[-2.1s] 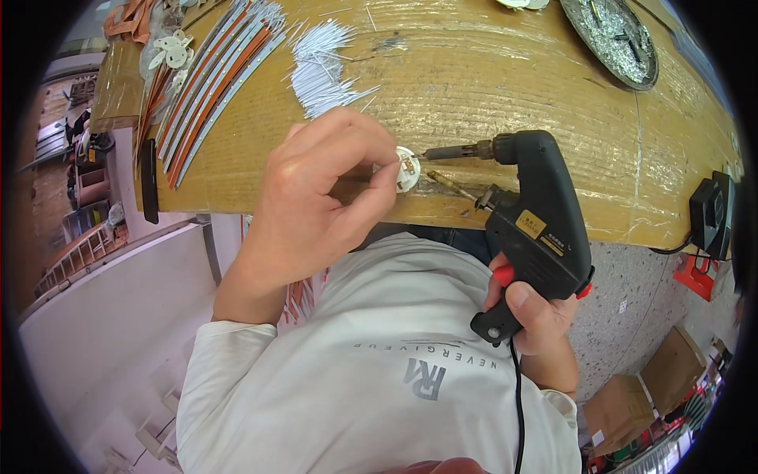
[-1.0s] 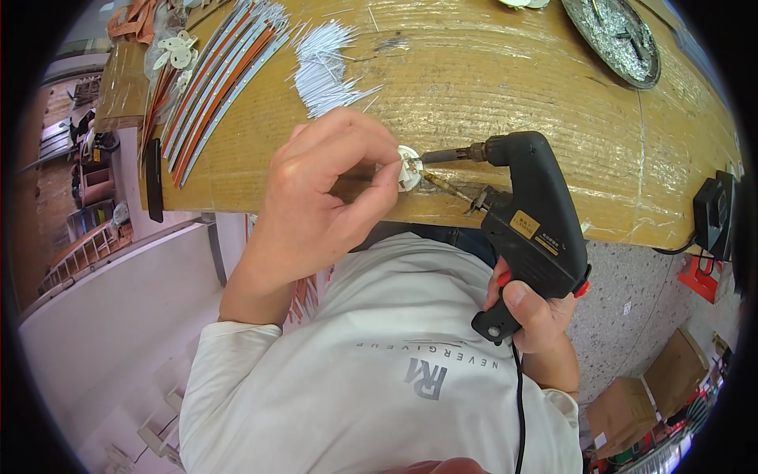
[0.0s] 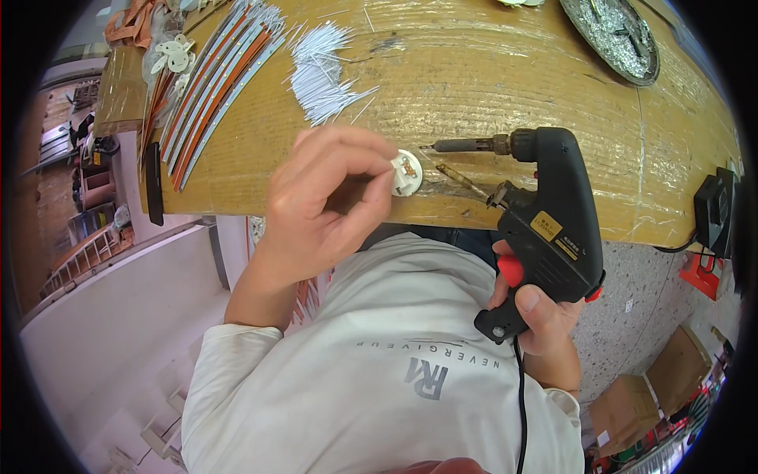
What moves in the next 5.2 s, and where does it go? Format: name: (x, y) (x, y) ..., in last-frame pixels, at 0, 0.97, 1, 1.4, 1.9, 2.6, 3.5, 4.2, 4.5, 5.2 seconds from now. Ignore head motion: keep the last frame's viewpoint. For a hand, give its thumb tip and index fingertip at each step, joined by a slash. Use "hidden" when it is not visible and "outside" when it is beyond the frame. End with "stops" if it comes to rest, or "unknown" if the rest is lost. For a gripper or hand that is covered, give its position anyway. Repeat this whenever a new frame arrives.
black soldering gun: (553, 223) (553, 249) (551, 251) (536, 253) (538, 242) (538, 239) (563, 237) (581, 233) (601, 200) (619, 135)
left hand: (384, 175)/(385, 166) (387, 188)/(386, 188) (386, 186)/(386, 186) (388, 187)/(394, 182) (392, 189)/(393, 183) (392, 187)/(393, 181) (393, 188)/(395, 182) (381, 164)/(388, 156) (390, 141)/(390, 130) (250, 62)/(240, 58)
right hand: (524, 294)/(523, 226) (510, 311)/(512, 268) (508, 312)/(506, 285) (503, 314)/(505, 298) (502, 320)/(516, 252) (506, 314)/(510, 260) (531, 305)/(536, 240) (540, 307)/(539, 236) (545, 278)/(541, 194) (584, 199)/(577, 138)

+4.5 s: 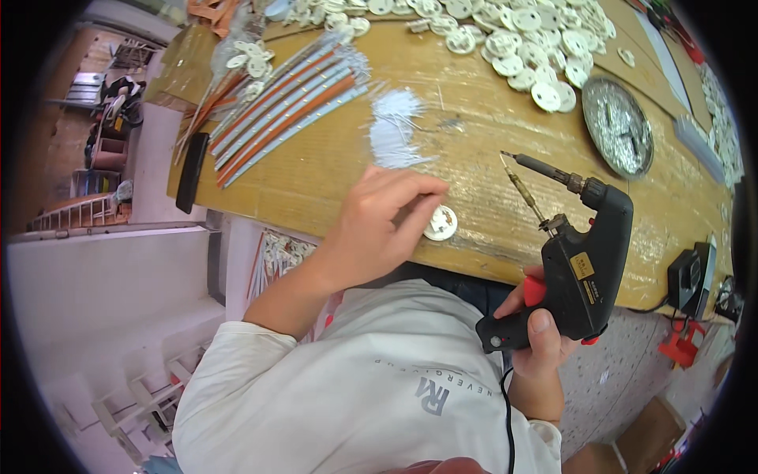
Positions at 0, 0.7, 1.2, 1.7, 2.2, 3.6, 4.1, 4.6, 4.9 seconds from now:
black soldering gun: (585, 263) (605, 217) (598, 218) (587, 225) (521, 238) (530, 306) (548, 308) (548, 304) (556, 302)
thin LED strip with wire leads: hidden hidden hidden (395, 260) (388, 284) hidden hidden hidden hidden
left hand: (439, 200)/(441, 192) (330, 96)/(321, 89) (319, 94)/(311, 94) (415, 264)/(420, 248) (430, 285)/(435, 273) (432, 241)/(435, 243) stops
right hand: (540, 314)/(541, 257) (573, 263)/(574, 218) (563, 265)/(566, 220) (502, 261)/(530, 206) (457, 277)/(476, 241) (513, 342)/(521, 320) (521, 346)/(529, 320) (522, 342)/(526, 318) (525, 336)/(526, 321)

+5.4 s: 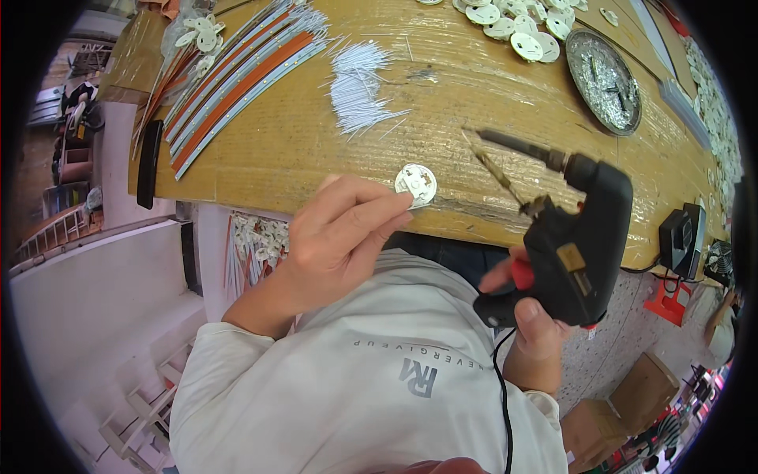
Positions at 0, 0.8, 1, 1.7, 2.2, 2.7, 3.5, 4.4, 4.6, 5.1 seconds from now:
black soldering gun: (577, 246) (512, 166) (497, 168) (571, 164) (573, 173) (559, 197) (522, 237) (523, 235) (529, 236) (533, 235)
left hand: (398, 216)/(410, 197) (404, 197)/(409, 190) (402, 195)/(407, 190) (402, 193)/(408, 185) (402, 186)/(406, 183) (403, 189)/(409, 184) stops
right hand: (518, 310)/(533, 235) (481, 225)/(470, 178) (466, 231)/(453, 184) (538, 219)/(516, 177) (540, 232)/(518, 185) (527, 256)/(509, 206) (507, 296)/(496, 258) (508, 288)/(496, 274) (515, 296)/(499, 249) (518, 295)/(502, 249)

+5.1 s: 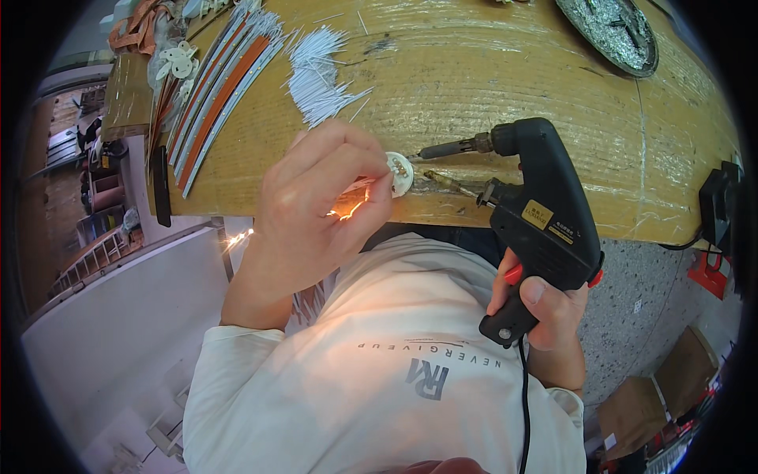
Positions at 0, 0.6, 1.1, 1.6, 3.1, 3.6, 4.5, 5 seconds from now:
black soldering gun: (546, 211) (578, 182) (564, 177) (563, 181) (647, 105) (651, 114) (656, 126) (567, 191)
round white plastic disc: (396, 174) (396, 174) (392, 242) (387, 242) hidden hidden hidden hidden
thin LED strip with wire leads: (244, 236) (287, 244) (330, 251) (318, 262) hidden hidden hidden hidden
round white plastic disc: hidden hidden hidden hidden outside (370, 171) stops
short white wire: hidden hidden hidden hidden hidden hidden (353, 134) (365, 159)
left hand: (376, 180)/(381, 172) (416, 195)/(397, 133) (393, 275)/(404, 205) (388, 287)/(393, 213) outside (382, 178)/(364, 154) (340, 137)/(335, 137) (363, 165)/(356, 158)
right hand: (528, 286)/(514, 229) (545, 271)/(523, 204) (531, 293)/(453, 203) (534, 295)/(452, 228) (638, 155)/(596, 105) (645, 177)/(597, 116) (633, 200)/(588, 123) (524, 271)/(544, 178)

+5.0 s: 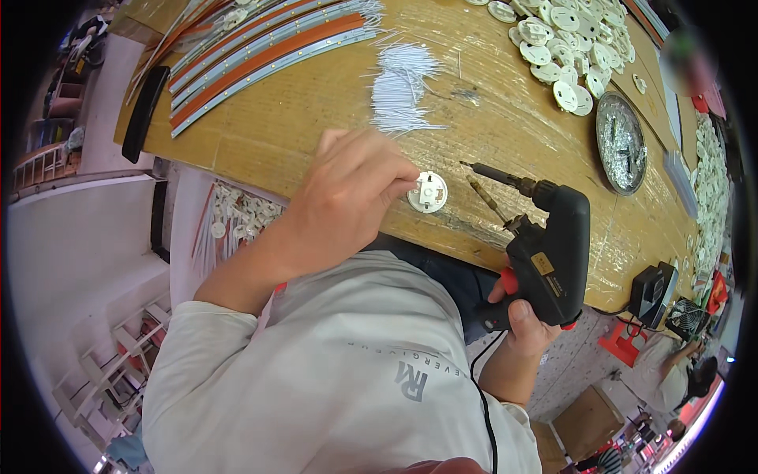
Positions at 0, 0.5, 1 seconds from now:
black soldering gun: (553, 257) (524, 272) (518, 272)
right hand: (511, 307)/(533, 242) (496, 313)/(500, 293) (490, 305)/(496, 277)

